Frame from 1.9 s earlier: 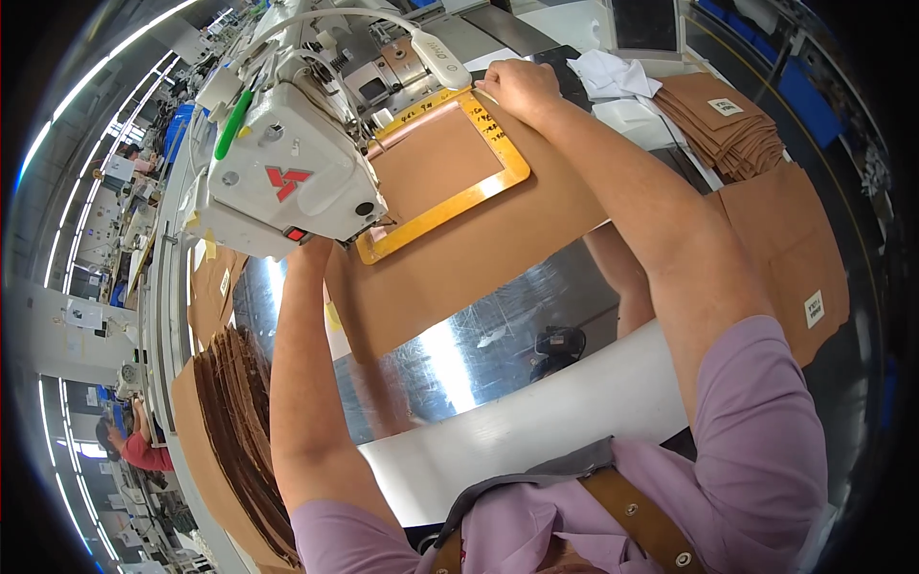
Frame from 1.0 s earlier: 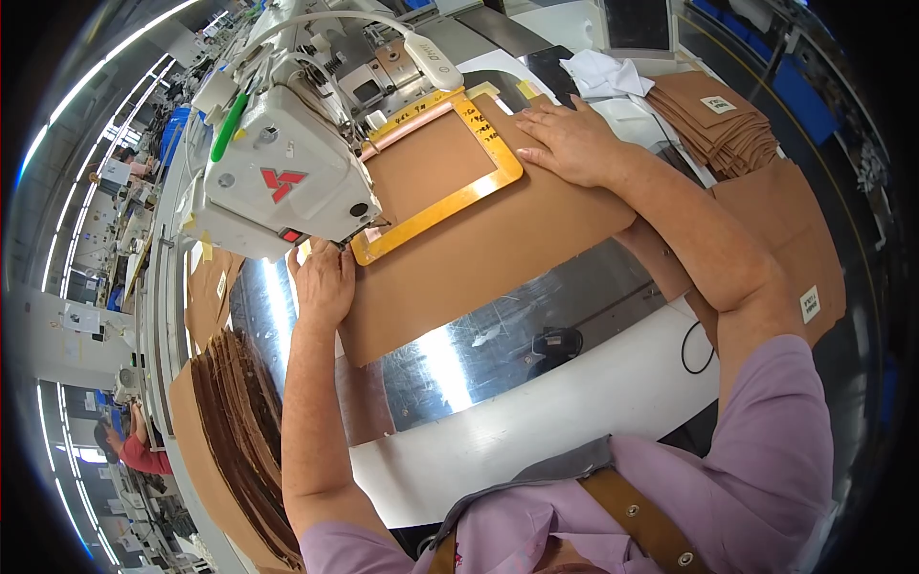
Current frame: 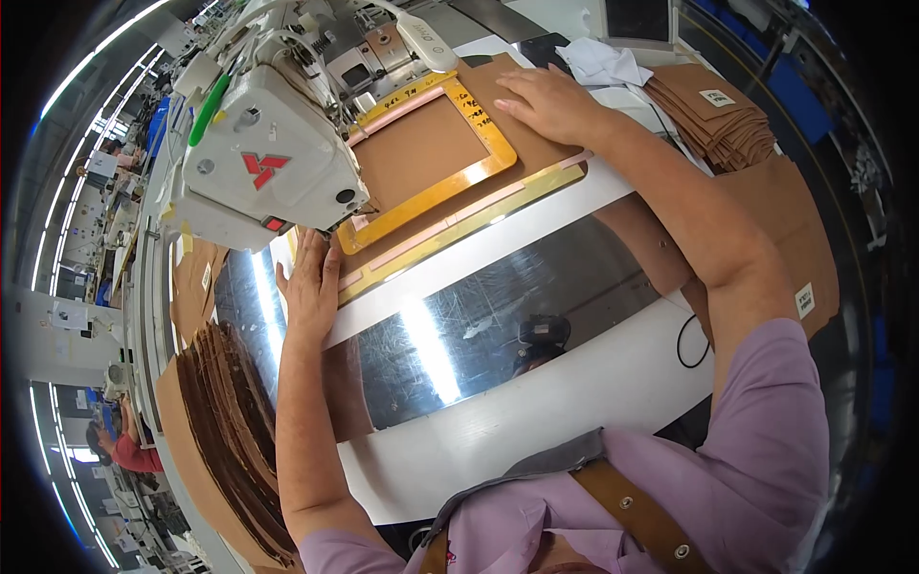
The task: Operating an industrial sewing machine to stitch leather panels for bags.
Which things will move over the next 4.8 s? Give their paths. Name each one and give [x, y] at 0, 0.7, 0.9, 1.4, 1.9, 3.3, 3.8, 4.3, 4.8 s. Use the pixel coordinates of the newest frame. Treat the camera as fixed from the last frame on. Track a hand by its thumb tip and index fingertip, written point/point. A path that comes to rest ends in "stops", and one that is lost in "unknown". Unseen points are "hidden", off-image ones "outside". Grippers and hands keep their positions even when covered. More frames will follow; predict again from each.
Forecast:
large brown bag panel: [434, 161] [416, 163] [409, 166] [423, 160] [435, 156] [407, 174] [405, 173] [428, 160] [445, 159]
left hand: [332, 254]/[315, 232] [352, 308]/[332, 272] [352, 306]/[336, 275] [351, 308]/[327, 279] [352, 308]/[332, 274] [347, 297]/[335, 277] [345, 298]/[335, 281] [330, 298]/[328, 290] [319, 298]/[320, 313]
right hand: [499, 106]/[502, 81] [555, 184]/[546, 134] [564, 191]/[555, 142] [559, 191]/[551, 139] [572, 178]/[574, 149] [583, 168]/[579, 142] [582, 169]/[575, 143] [565, 173]/[564, 153] [663, 105]/[671, 95]

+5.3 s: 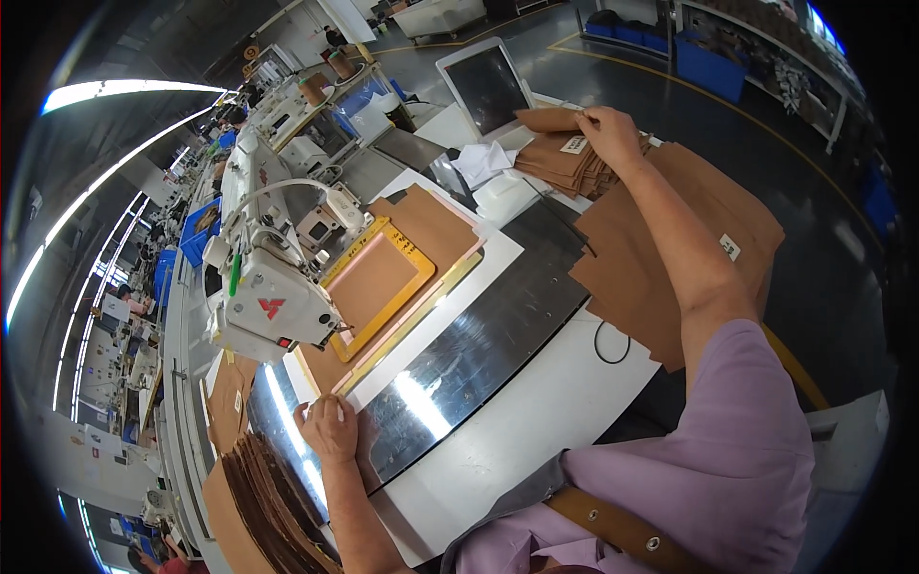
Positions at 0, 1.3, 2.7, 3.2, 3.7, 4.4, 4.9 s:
small brown pocket piece with white label: [551, 119] [428, 346] [379, 282] [381, 279] [380, 285] stops
left hand: [337, 397]/[335, 397] [370, 357]/[373, 350] [344, 306]/[337, 293] [345, 305]/[336, 286] [342, 314]/[339, 301] [335, 322]/[331, 316] [371, 350]/[359, 332]
right hand: [573, 127]/[578, 131] [429, 295]/[436, 291] [372, 244]/[376, 239] [373, 232]/[372, 224] [356, 315]/[350, 295] [349, 319]/[338, 293] [351, 317]/[339, 291]

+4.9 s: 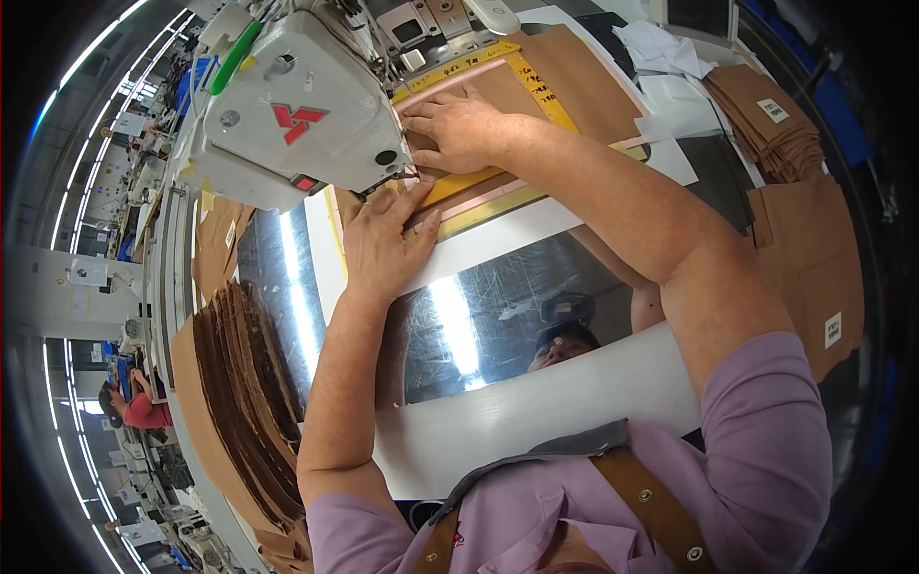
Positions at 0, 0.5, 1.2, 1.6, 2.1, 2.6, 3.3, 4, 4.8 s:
large brown bag panel: [481, 122] [481, 122] [481, 122] [481, 122] [482, 124] [484, 122] [484, 127] [496, 154] [511, 187]
small brown pocket piece with white label: [462, 126] [462, 127] [464, 128] [465, 127] [470, 128] [475, 123] [476, 129] [490, 157] [507, 199]
left hand: [432, 214]/[421, 184] [442, 209]/[426, 181] [449, 214]/[427, 181] [442, 209]/[421, 180] [467, 208]/[429, 181] [469, 200]/[430, 176] [462, 208]/[438, 181] [481, 263]/[439, 225] [498, 315]/[457, 272]
right hand: [413, 159]/[406, 120] [433, 176]/[417, 122] [426, 164]/[412, 131] [426, 166]/[415, 132] [426, 163]/[418, 132] [424, 158]/[411, 127] [432, 142]/[416, 138] [439, 178]/[424, 153] [453, 228]/[441, 180]

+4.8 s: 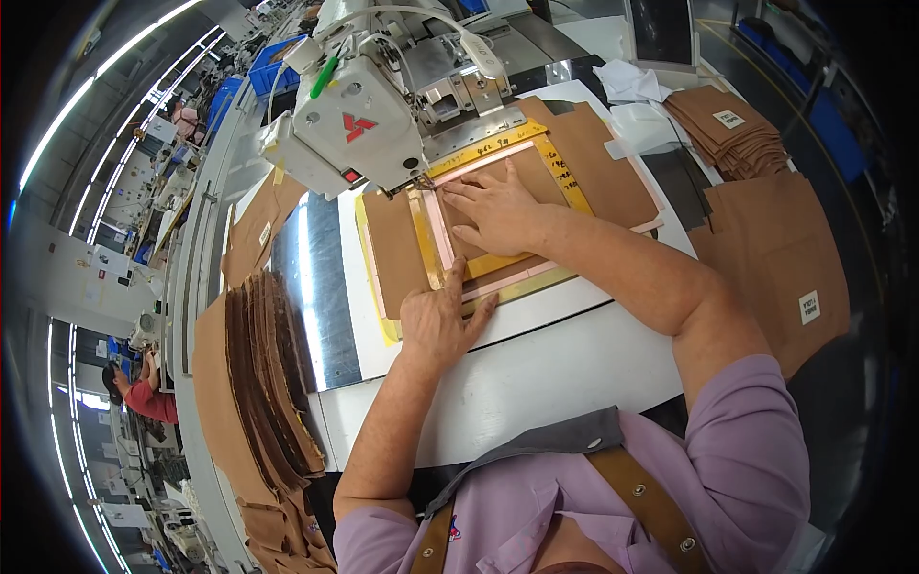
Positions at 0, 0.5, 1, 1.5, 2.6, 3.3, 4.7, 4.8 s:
large brown bag panel: [508, 205] [501, 214] [507, 215] [509, 216] [505, 211] [504, 213] [449, 232] [448, 232]
small brown pocket piece with white label: [503, 210] [490, 209] [496, 207] [498, 208] [497, 211] [494, 213] [439, 234] [438, 235]
left hand: [491, 297]/[460, 262] [471, 236]/[462, 213] [490, 236]/[468, 194] [487, 237]/[462, 196] [484, 226]/[465, 197] [475, 221]/[460, 196] [417, 240]/[399, 217] [414, 241]/[397, 218]
right hand: [458, 230]/[450, 193] [485, 219]/[468, 186] [512, 212]/[518, 178] [517, 197]/[530, 164] [495, 210]/[490, 177] [488, 208]/[484, 172] [458, 227]/[460, 192] [458, 227]/[462, 193]

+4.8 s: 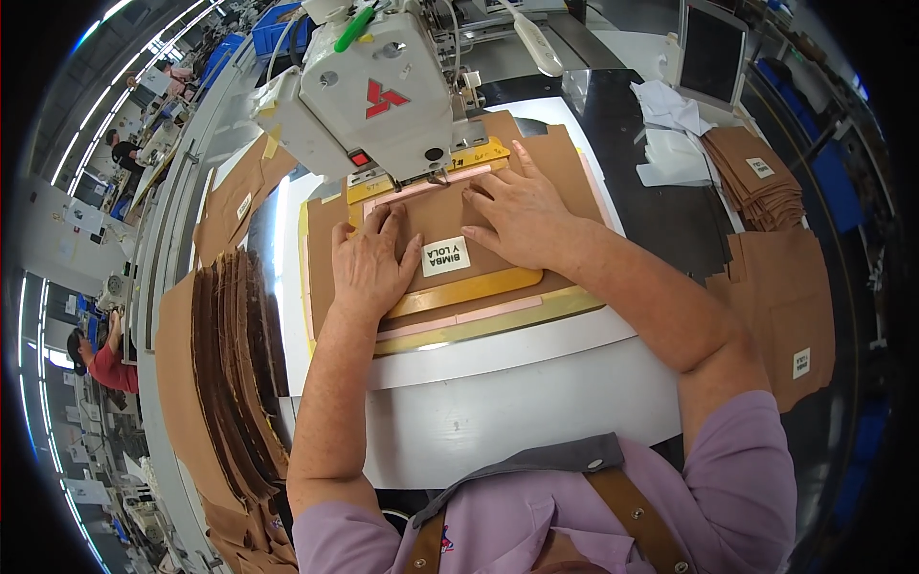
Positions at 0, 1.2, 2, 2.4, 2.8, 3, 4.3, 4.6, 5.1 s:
large brown bag panel: [452, 232] [424, 240] [423, 243] [424, 240] [423, 244] [420, 245] [413, 248] [413, 241] [409, 221]
small brown pocket piece with white label: [442, 235] [403, 242] [400, 245] [391, 248] [385, 251] [384, 253] [378, 255] [377, 248] [377, 228]
left hand: [415, 239]/[397, 209] [447, 227]/[447, 193] [453, 240]/[448, 206] [456, 236]/[449, 202] [455, 234]/[450, 202] [455, 236]/[449, 201] [461, 253]/[460, 221] [459, 251]/[456, 216] [449, 233]/[451, 202]
right hand: [468, 231]/[475, 192] [473, 221]/[467, 202] [473, 220]/[467, 204] [502, 167]/[523, 144] [500, 165]/[517, 159] [503, 162]/[514, 160] [492, 285]/[484, 276] [487, 283]/[478, 268] [475, 267]/[467, 239]

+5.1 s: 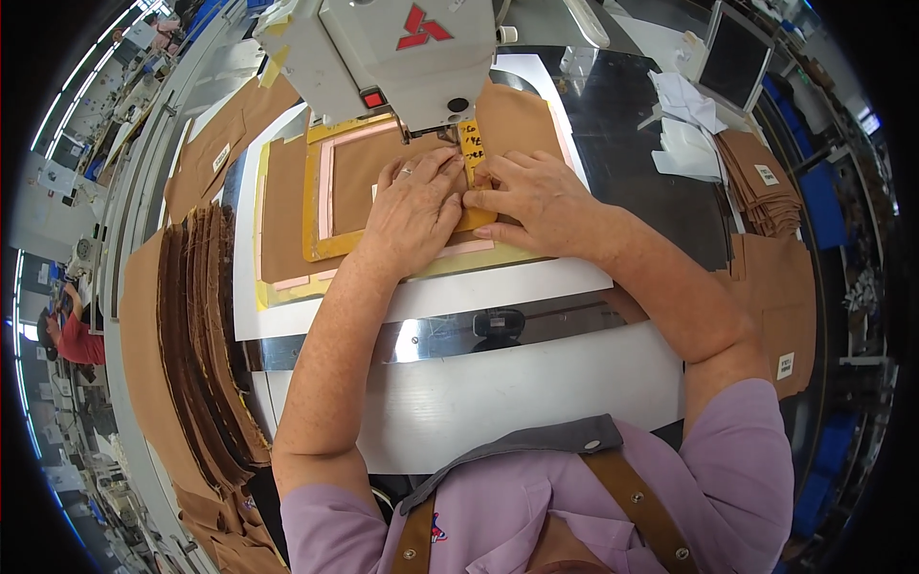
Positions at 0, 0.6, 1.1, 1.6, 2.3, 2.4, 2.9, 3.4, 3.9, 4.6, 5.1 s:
large brown bag panel: [411, 178] [407, 154] [405, 132] [401, 134] [437, 116] [454, 114] [492, 110] [515, 117] [762, 272] [763, 336] [763, 336]
small brown pocket piece with white label: [393, 178] [412, 147] [411, 124] [397, 127] [444, 136] [444, 136] [444, 136] [558, 118] [821, 320] [784, 357] [784, 357]
left hand: [454, 195]/[458, 162] [459, 200]/[454, 161] [440, 181]/[425, 145] [428, 178]/[402, 154] [428, 241]/[392, 204] [411, 252]/[374, 216] [401, 196]/[359, 169] [414, 177]/[402, 178] [700, 358]/[701, 354] [552, 306]/[549, 281] [509, 278]/[497, 254]
right hand: [481, 235]/[474, 204] [480, 206]/[479, 161] [493, 183]/[492, 145] [516, 152]/[522, 132] [558, 122]/[580, 109] [569, 129]/[593, 111] [604, 135]/[612, 119] [631, 120]/[624, 123] [849, 278]/[842, 266] [742, 199]/[745, 197] [708, 173]/[718, 175]

